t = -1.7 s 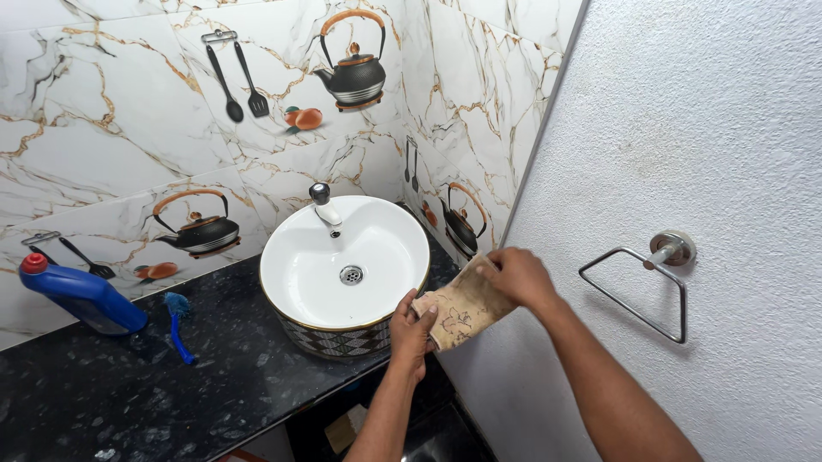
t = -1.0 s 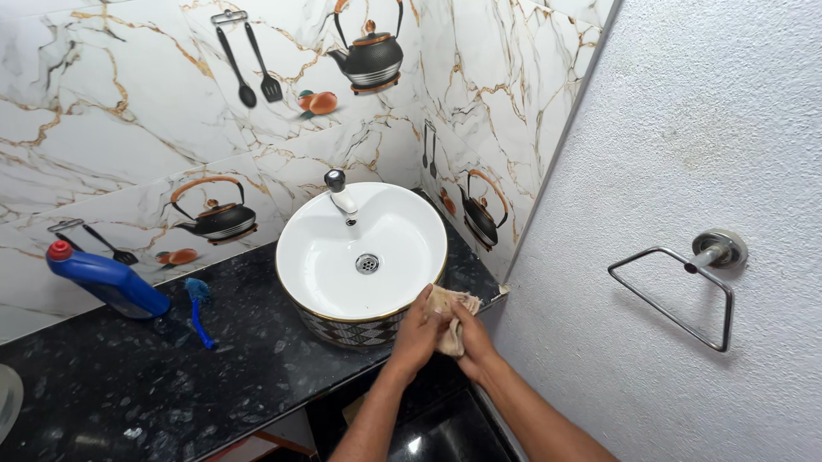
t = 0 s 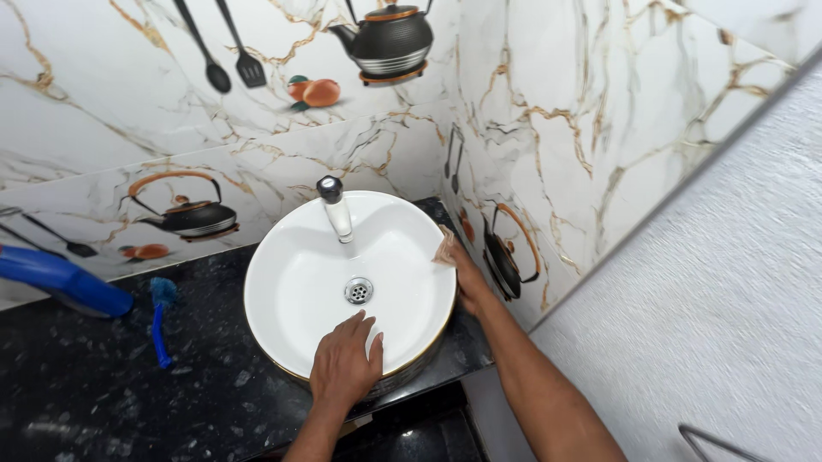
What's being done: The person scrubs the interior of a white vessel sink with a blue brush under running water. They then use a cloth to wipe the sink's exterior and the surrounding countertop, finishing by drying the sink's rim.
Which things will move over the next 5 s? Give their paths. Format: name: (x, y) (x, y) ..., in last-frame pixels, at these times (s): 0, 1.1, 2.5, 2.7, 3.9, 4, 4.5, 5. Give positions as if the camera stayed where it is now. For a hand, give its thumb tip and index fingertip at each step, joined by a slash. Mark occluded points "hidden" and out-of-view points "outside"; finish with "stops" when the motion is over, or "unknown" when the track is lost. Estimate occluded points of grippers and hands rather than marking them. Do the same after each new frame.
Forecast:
beige cleaning cloth: (444, 248) (436, 321) (451, 316) (426, 347) (453, 344) (451, 342) (447, 343) (420, 383)
left hand: (378, 337)/(370, 320) (372, 338)/(366, 326) (370, 342)/(364, 330) (368, 342)/(362, 333) (367, 399)/(365, 388) (367, 399)/(364, 386) (358, 393)/(311, 390) (361, 391)/(304, 389)
right hand: (450, 247)/(438, 245) (432, 318)/(449, 307) (448, 321)/(445, 307) (421, 351)/(440, 329) (446, 358)/(460, 325) (443, 358)/(463, 325) (430, 363)/(459, 331) (389, 387)/(402, 386)

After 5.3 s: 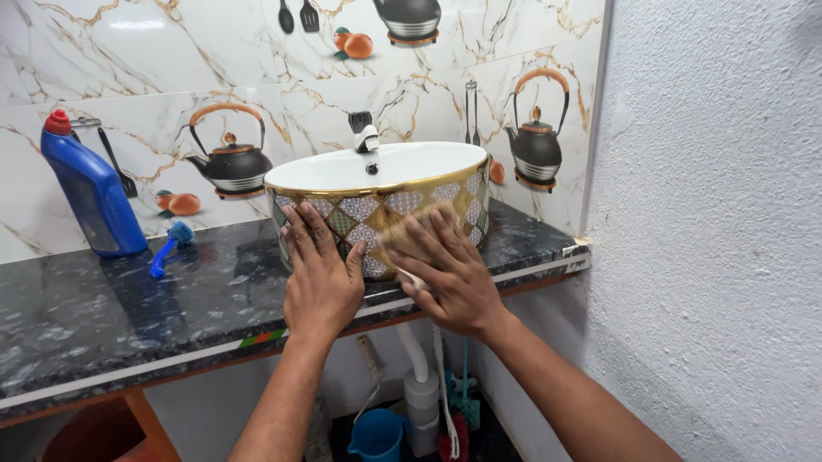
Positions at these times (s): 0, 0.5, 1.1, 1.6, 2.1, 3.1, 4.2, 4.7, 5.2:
beige cleaning cloth: (417, 235) (423, 203) (401, 196) (458, 179) (466, 215) (355, 242) (363, 230) (289, 191) (327, 186)
left hand: (362, 243)/(302, 202) (364, 245)/(304, 205) (363, 245)/(305, 203) (363, 246)/(305, 207) (362, 243)/(300, 203) (316, 250)/(306, 234) (405, 234)/(328, 239) (300, 190)/(261, 193) (364, 197)/(305, 169)
right hand: (409, 284)/(392, 250) (404, 248)/(399, 203) (377, 241)/(367, 196) (454, 183)/(474, 147) (458, 224)/(474, 223) (387, 243)/(371, 197) (433, 192)/(482, 151) (438, 194)/(482, 154) (440, 190)/(473, 154)

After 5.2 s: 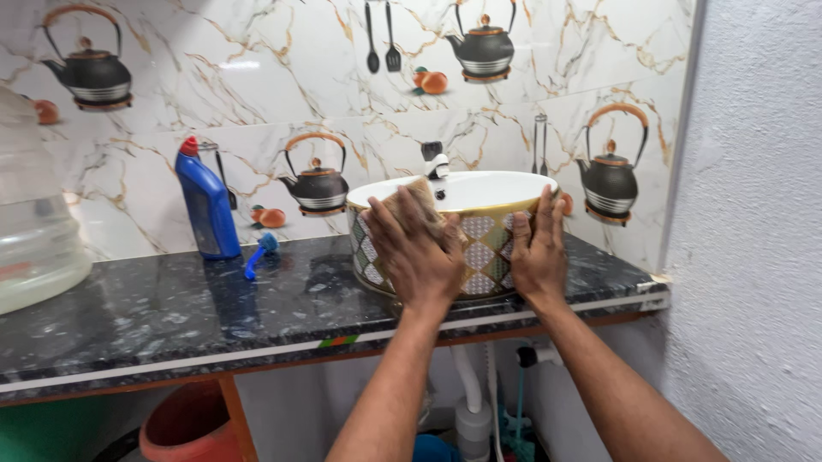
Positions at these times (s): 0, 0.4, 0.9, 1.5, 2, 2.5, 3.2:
beige cleaning cloth: (412, 204) (342, 220) (415, 212) (430, 245) (356, 205) (420, 248) (541, 272)
left hand: (445, 216)/(395, 188) (347, 207)/(348, 224) (445, 220)/(392, 192) (485, 257)/(407, 237) (365, 194)/(353, 201) (460, 253)/(386, 242) (518, 236)/(541, 238)
right hand: (516, 214)/(551, 182) (521, 213)/(556, 181) (522, 213)/(556, 183) (528, 211)/(558, 180) (521, 211)/(551, 180) (537, 218)/(545, 203) (547, 286)/(538, 257)

